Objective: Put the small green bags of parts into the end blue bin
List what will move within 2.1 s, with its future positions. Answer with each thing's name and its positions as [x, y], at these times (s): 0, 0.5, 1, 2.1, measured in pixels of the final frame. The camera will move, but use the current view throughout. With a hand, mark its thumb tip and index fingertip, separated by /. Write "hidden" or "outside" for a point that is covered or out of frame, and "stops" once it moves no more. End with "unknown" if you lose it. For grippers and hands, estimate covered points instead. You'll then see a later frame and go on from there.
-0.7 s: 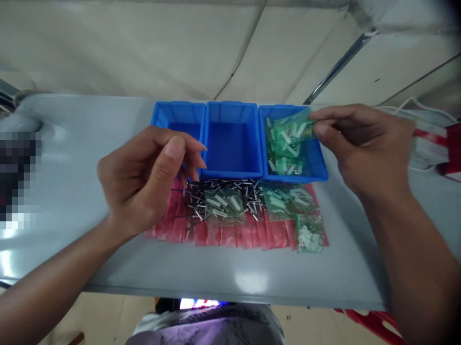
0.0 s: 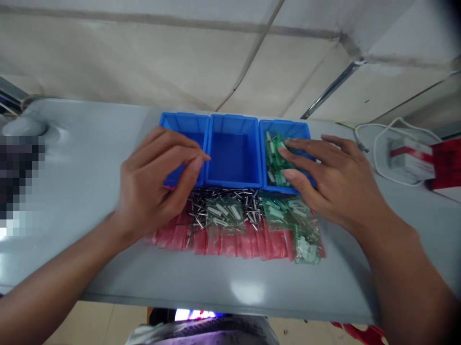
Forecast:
small green bag of parts: [225, 213] [225, 213] [231, 203] [247, 194]
left hand: [198, 166]/[209, 165] [212, 196]/[226, 174] [213, 189]/[236, 166] [214, 195]/[243, 184]
right hand: [285, 171]/[279, 154] [254, 203]/[245, 183] [254, 212]/[237, 200] [266, 191]/[265, 165]

